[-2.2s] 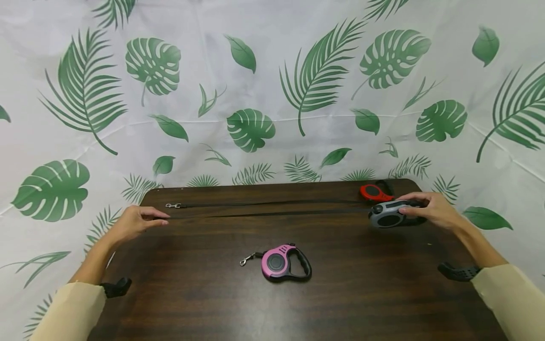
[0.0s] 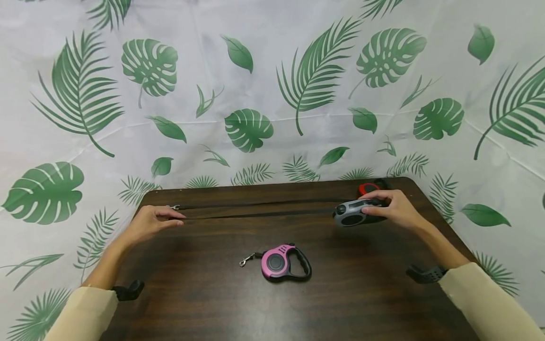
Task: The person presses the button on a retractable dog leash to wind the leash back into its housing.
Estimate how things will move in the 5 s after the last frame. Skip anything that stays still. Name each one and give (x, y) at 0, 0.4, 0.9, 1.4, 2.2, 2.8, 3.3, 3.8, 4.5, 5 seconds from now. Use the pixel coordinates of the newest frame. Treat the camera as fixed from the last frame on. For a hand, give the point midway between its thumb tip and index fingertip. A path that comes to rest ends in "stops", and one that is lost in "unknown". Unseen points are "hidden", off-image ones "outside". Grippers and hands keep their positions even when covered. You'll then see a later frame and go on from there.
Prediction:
gray retractable dog leash: (359, 213) (354, 214) (349, 215) (344, 215) (334, 216) (327, 216) (321, 215) (315, 215) (309, 216) (306, 216)
left hand: (186, 221) (189, 221) (193, 222) (194, 223) (200, 224) (204, 223) (209, 224) (214, 224) (223, 224) (227, 224)
right hand: (365, 205) (361, 204) (356, 206) (351, 207) (342, 207) (334, 207) (328, 206) (323, 207) (316, 207) (313, 208)

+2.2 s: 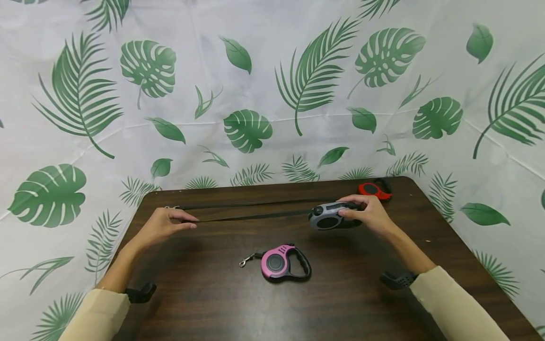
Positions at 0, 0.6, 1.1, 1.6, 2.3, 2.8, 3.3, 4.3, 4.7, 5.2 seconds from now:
gray retractable dog leash: (334, 216) (326, 216) (320, 215) (315, 215) (308, 216) (305, 216) (301, 218) (294, 220) (290, 221) (287, 222)
left hand: (199, 225) (204, 223) (209, 224) (214, 224) (223, 224) (226, 224) (230, 224) (241, 224) (248, 223) (257, 223)
right hand: (341, 207) (333, 207) (327, 206) (322, 207) (315, 207) (312, 208) (308, 209) (300, 211) (296, 213) (293, 214)

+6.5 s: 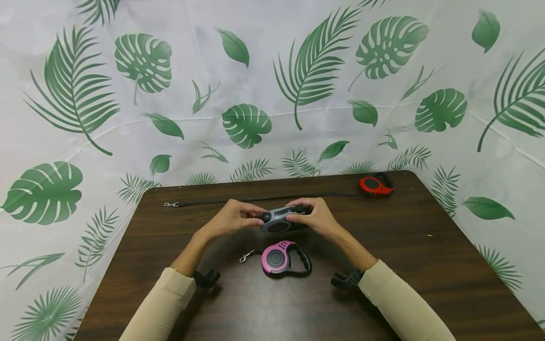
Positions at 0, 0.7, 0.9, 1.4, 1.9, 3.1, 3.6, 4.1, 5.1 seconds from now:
left hand: (267, 219) (269, 220) (269, 220) (268, 220) (267, 216) (268, 216) (262, 212) (240, 207) (194, 201)
right hand: (288, 212) (287, 212) (286, 212) (284, 213) (289, 207) (294, 211) (295, 212) (309, 206) (370, 195)

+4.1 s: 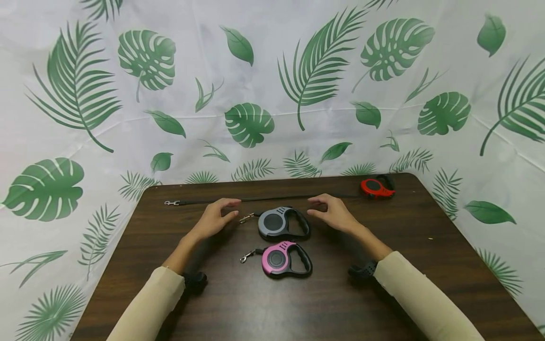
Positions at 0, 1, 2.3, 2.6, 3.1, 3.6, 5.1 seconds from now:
left hand: (242, 207) (195, 200) (187, 205) (187, 206) stops
right hand: (311, 206) (371, 196) (381, 196) (381, 196) (381, 196) (381, 195) (386, 184)

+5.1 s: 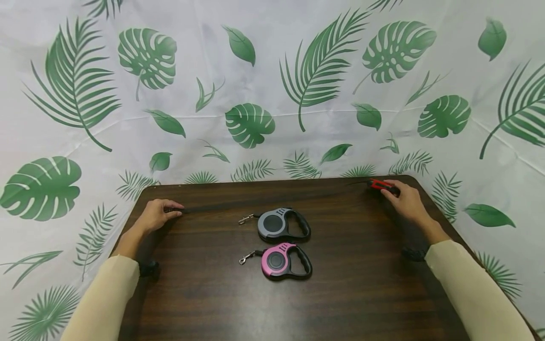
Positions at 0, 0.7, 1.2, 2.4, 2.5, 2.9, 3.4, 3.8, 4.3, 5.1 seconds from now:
red retractable dog leash: (382, 187) (388, 189) (393, 198) (401, 202) (400, 202) (400, 203) (399, 203) (396, 204) (391, 205) (382, 208)
left hand: (185, 210) (176, 204) (169, 207) (163, 208) (163, 208) (160, 210) (163, 209) (164, 210) (168, 211) (172, 213)
right hand: (386, 186) (391, 186) (397, 187) (408, 189) unknown

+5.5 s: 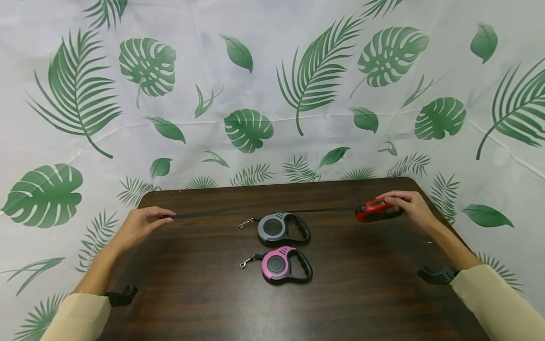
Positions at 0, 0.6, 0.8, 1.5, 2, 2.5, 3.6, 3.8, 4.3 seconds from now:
red retractable dog leash: (378, 210) (373, 211) (370, 212) (361, 214) (355, 215) (349, 218) (333, 219) (330, 219) (325, 220)
left hand: (176, 218) (178, 219) (179, 219) (187, 220) (190, 221) (197, 222) (208, 225) (210, 226) (216, 226)
right hand: (384, 197) (378, 199) (377, 199) (367, 202) (361, 203) (355, 206) (340, 206) (338, 207) (332, 207)

